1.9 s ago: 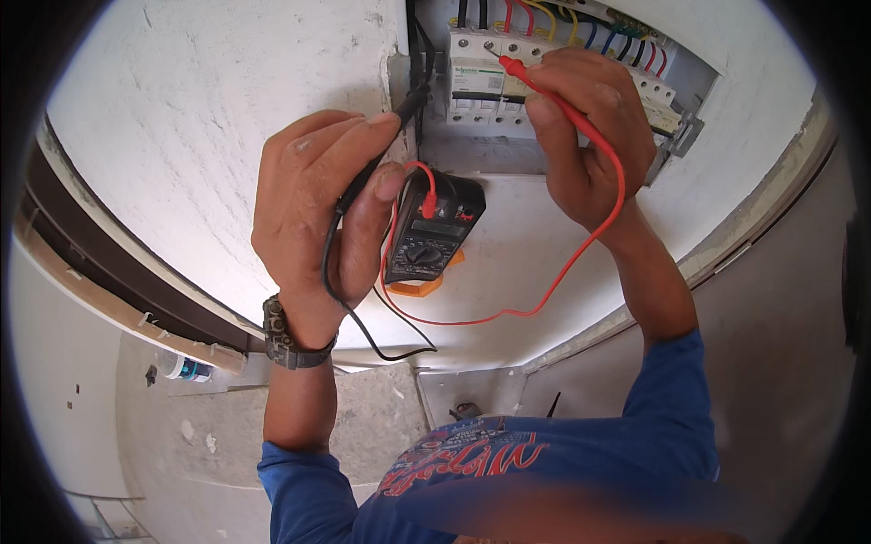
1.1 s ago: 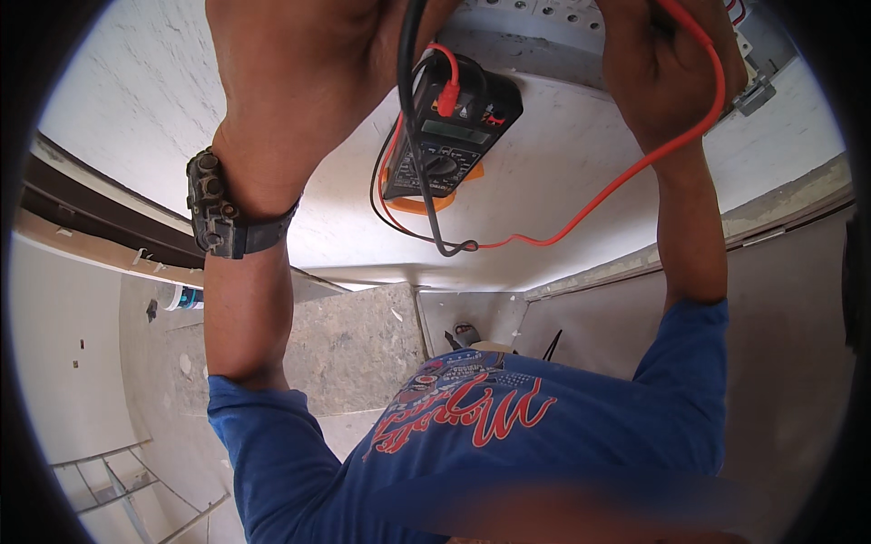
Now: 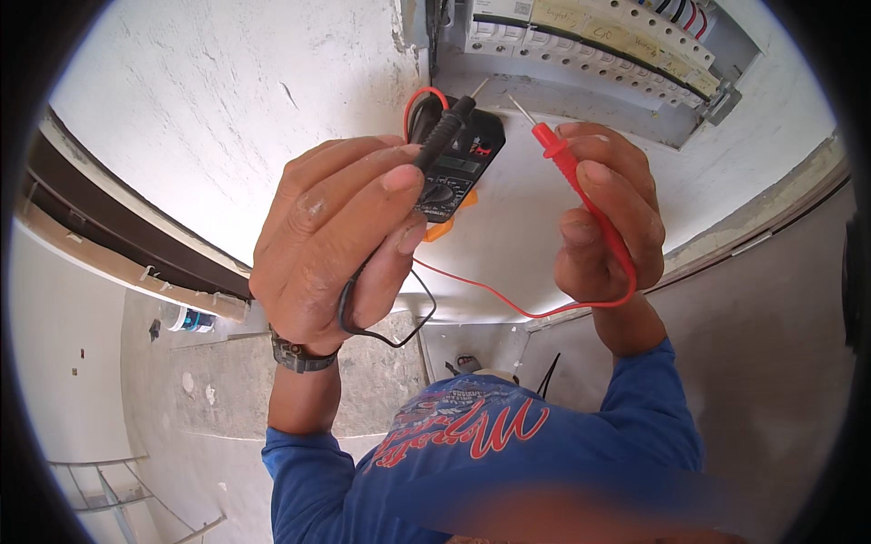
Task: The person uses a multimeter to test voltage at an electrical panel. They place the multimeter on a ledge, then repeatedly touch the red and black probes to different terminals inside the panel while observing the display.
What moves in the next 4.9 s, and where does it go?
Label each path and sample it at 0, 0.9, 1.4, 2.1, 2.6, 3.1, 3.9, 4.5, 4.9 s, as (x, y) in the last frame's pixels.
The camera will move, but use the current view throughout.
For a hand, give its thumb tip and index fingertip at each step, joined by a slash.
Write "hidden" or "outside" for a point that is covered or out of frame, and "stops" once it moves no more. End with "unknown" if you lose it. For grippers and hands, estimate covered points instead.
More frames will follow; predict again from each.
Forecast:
red multimeter probe: (565, 159) (577, 169) (666, 163) (656, 12) (614, 7) outside outside (691, 35) (678, 27)
black multimeter probe: (438, 139) (471, 171) (500, 117) outside outside outside outside outside outside
left hand: (417, 207)/(421, 164) (446, 261)/(447, 183) (463, 204)/(484, 151) outside (458, 3)/outside outside outside (602, 14)/outside (619, 11)/outside
right hand: (550, 211)/(576, 166) (558, 211)/(594, 175) (635, 204)/(686, 166) (643, 27)/outside (590, 19)/outside outside outside (675, 31)/(690, 17) (653, 18)/(678, 6)

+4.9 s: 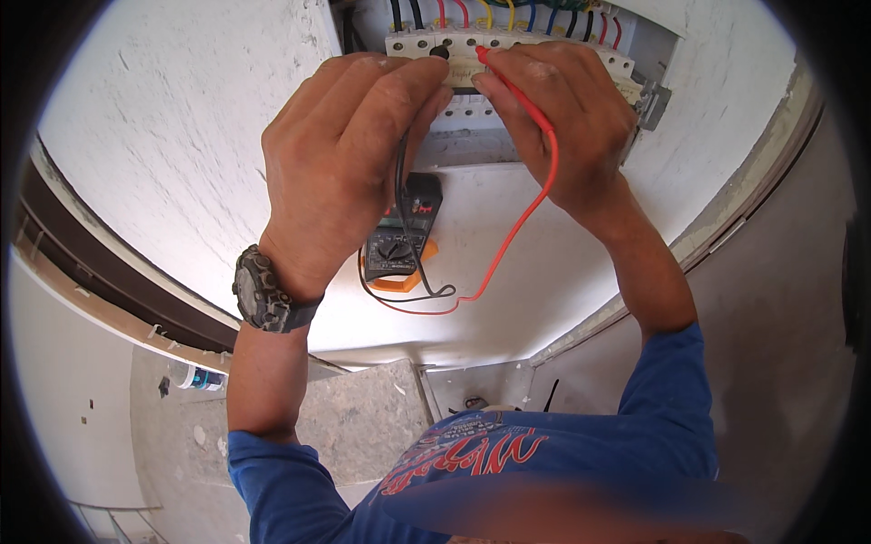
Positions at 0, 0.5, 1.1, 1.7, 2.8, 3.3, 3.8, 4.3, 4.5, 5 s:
red multimeter probe: (505, 79) (521, 78) (588, 77) (590, 74) (650, 93) (662, 99) (672, 106) (682, 113) (692, 117) (688, 104)
black multimeter probe: (437, 58) (453, 48) (541, 49) (551, 41) (628, 66) (642, 74) (655, 83) (666, 91) (676, 91) (683, 79)
left hand: (433, 100)/(438, 68) (444, 93)/(456, 63) (520, 89)/(544, 59) (539, 86)/(561, 55) (607, 104)/(637, 81) (578, 142)/(596, 135) (585, 138)/(602, 134) (642, 127)/(676, 113) (657, 122)/(688, 108) (665, 106)/(692, 92)
right hand: (485, 80)/(495, 60) (499, 79)/(515, 57) (565, 76)/(587, 62) (565, 73)/(588, 57) (626, 85)/(652, 80) (599, 121)/(598, 115) (600, 109)/(594, 99) (664, 108)/(686, 105) (673, 108)/(693, 104) (669, 92)/(690, 91)

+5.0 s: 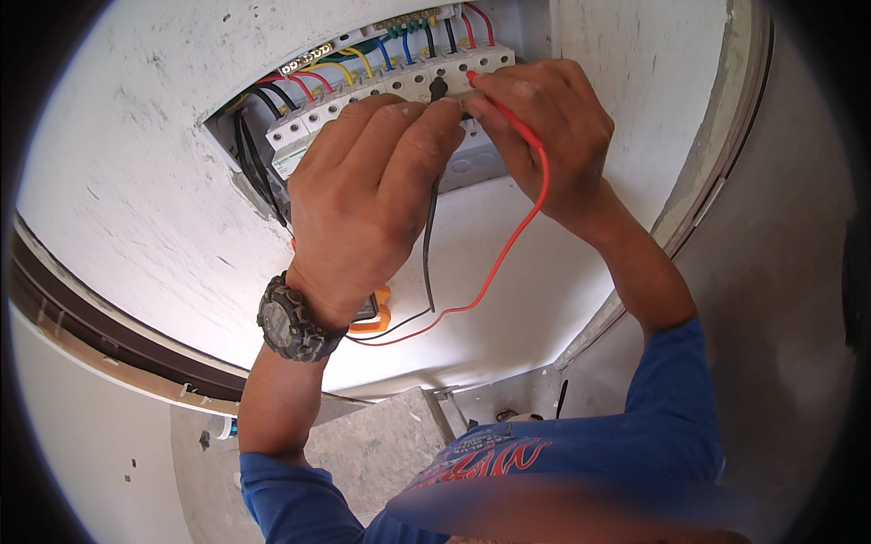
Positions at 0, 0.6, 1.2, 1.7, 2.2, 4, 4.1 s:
red multimeter probe: (497, 105) (487, 114) (520, 114) (544, 116) (556, 102) (232, 261) (228, 262)
black multimeter probe: (438, 92) (427, 110) (457, 110) (479, 110) (509, 89) (240, 307) (239, 306)
left hand: (433, 138)/(447, 105) (430, 150)/(447, 121) (386, 219)/(405, 214) (465, 148)/(488, 126) (496, 124)/(522, 100) (258, 328)/(235, 324) (258, 327)/(236, 323)
right hand: (468, 103)/(486, 89) (469, 110)/(476, 95) (451, 169)/(444, 156) (528, 115)/(532, 99) (540, 96)/(542, 83) (237, 259)/(213, 264) (233, 259)/(211, 263)

